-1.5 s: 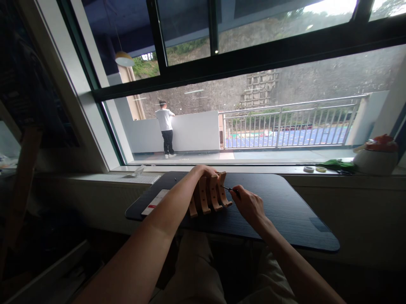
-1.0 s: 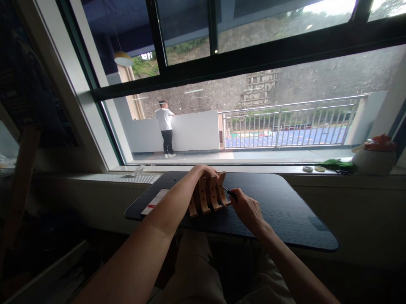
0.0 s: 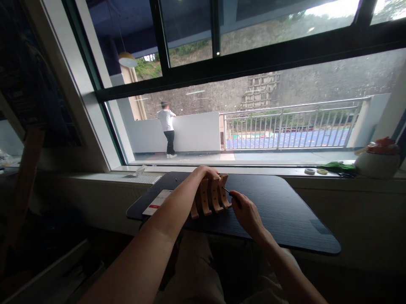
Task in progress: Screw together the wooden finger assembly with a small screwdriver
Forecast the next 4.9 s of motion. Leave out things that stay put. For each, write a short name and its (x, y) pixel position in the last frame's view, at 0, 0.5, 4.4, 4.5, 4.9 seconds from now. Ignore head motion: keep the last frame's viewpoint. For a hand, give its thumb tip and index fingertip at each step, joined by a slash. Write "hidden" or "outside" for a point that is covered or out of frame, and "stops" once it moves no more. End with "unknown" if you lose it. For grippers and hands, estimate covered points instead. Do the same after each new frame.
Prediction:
right hand: (235, 200)/(230, 193) (229, 206)/(227, 197) (230, 197)/(228, 195) (231, 201)/(230, 194) (234, 199)/(234, 195)

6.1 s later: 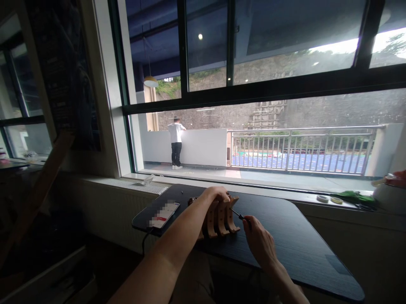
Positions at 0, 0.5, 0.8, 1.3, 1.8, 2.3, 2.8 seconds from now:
right hand: (246, 222)/(244, 220) (245, 224)/(244, 220) (243, 223)/(242, 220) (243, 223)/(241, 220) (240, 221)/(236, 218) (244, 222)/(240, 213) (243, 219)/(243, 216)

